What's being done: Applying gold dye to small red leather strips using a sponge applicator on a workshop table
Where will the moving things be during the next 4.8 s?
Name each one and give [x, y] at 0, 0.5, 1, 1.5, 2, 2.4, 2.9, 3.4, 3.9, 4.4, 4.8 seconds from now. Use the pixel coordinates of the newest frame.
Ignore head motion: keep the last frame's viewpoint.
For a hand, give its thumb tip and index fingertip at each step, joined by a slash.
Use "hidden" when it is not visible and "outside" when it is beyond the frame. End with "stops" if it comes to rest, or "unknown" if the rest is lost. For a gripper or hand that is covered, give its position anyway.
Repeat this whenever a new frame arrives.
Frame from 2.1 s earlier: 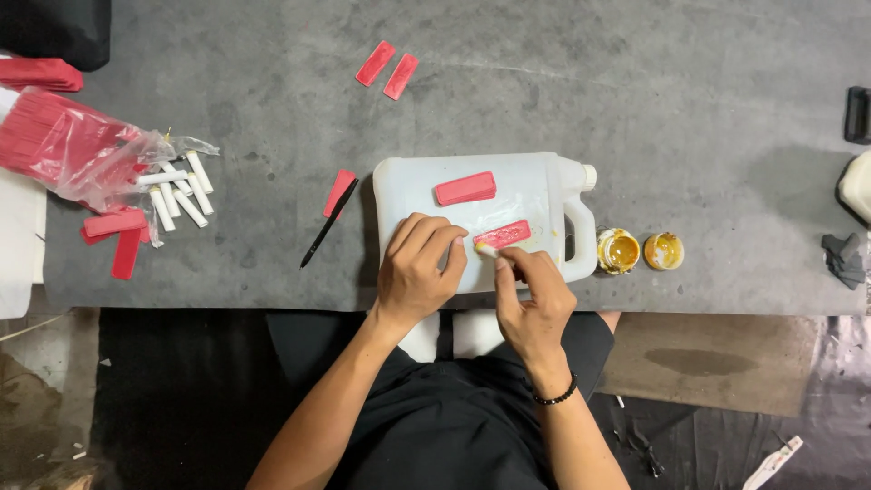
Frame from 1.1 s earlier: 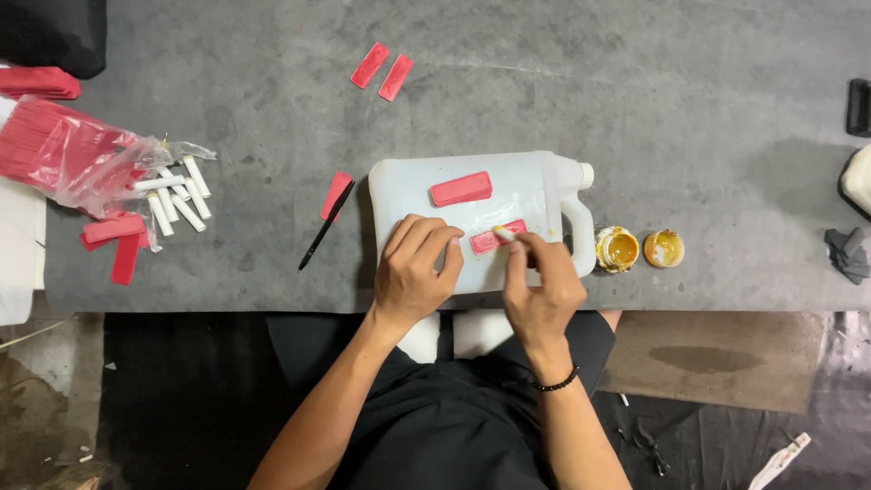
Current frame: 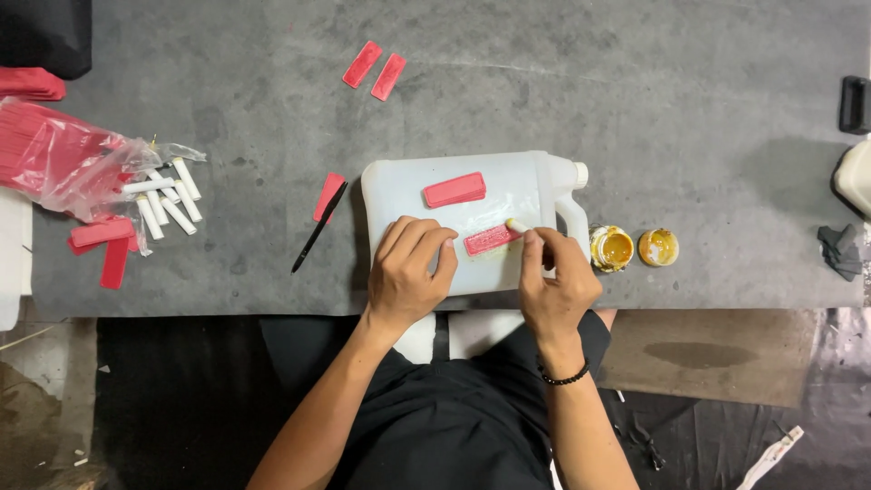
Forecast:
white stick sponge applicator: [520, 227] [524, 224] [531, 235] [499, 247] [522, 243] [525, 231] [528, 225] [524, 232] [517, 226] [524, 225] [516, 242]
right hand: [534, 229]/[534, 231] [542, 225]/[540, 225] [544, 232]/[541, 234] [520, 247]/[514, 246] [529, 253]/[525, 252] [539, 236]/[536, 234] [540, 226]/[537, 225] [535, 239]/[530, 237] [528, 228]/[524, 228] [541, 228]/[537, 227] [528, 246]/[523, 247]

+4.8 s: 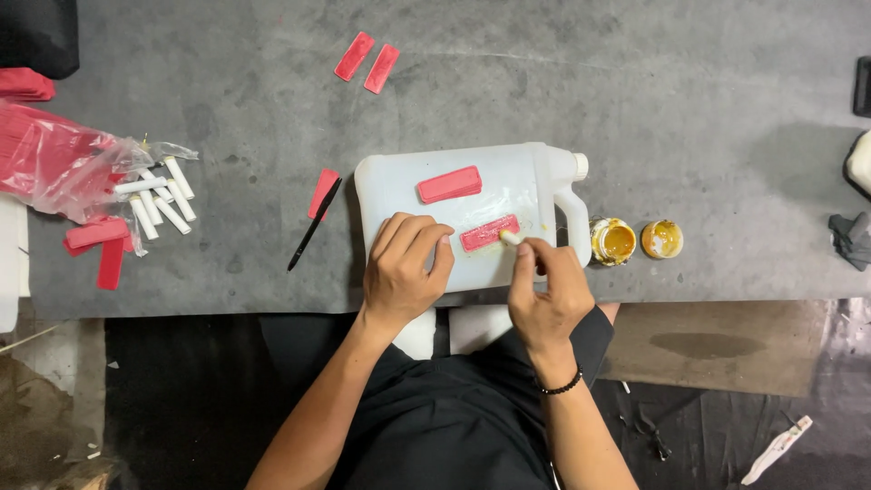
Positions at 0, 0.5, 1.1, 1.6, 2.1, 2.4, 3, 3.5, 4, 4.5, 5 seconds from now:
white stick sponge applicator: [513, 238] [485, 241] [473, 245] [479, 252] [510, 244] [521, 219] [558, 241] [558, 231] [565, 226] [561, 221] [557, 220]
red leather strip: [489, 233] [489, 233] [489, 233] [489, 233] [489, 233] [489, 233] [493, 236] [497, 236] [499, 240] [362, 131] [326, 45]
left hand: [441, 232]/[450, 234] [441, 232]/[450, 234] [440, 232]/[450, 234] [440, 232]/[450, 234] [443, 233]/[453, 233] [447, 236]/[457, 233] [458, 244]/[463, 242] [474, 248]/[472, 249] [468, 255]/[476, 243] [338, 156]/[330, 152] [297, 70]/[304, 63]
right hand: [526, 243]/[520, 243] [505, 238]/[502, 237] [486, 243]/[482, 242] [494, 255]/[488, 254] [523, 246]/[518, 245] [539, 221]/[534, 220] [579, 247]/[571, 242] [580, 238]/[575, 232] [588, 234]/[582, 227] [582, 228]/[577, 223] [580, 228]/[576, 224]

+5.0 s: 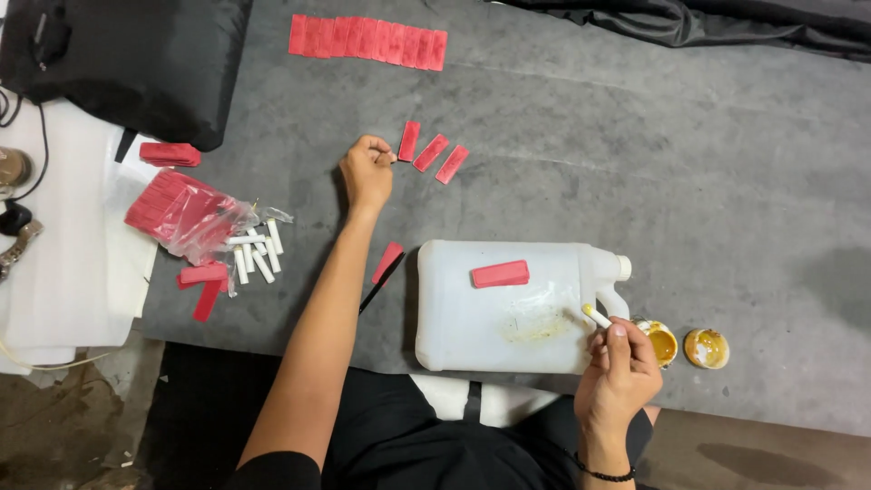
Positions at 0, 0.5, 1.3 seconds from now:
white stick sponge applicator: [597, 317] [595, 320] [698, 373]
left hand: [381, 158]/[388, 154] [453, 225]/[453, 220] [548, 346]/[539, 310]
right hand: [619, 328]/[615, 324] [616, 330]/[611, 324] [698, 383]/[709, 375]

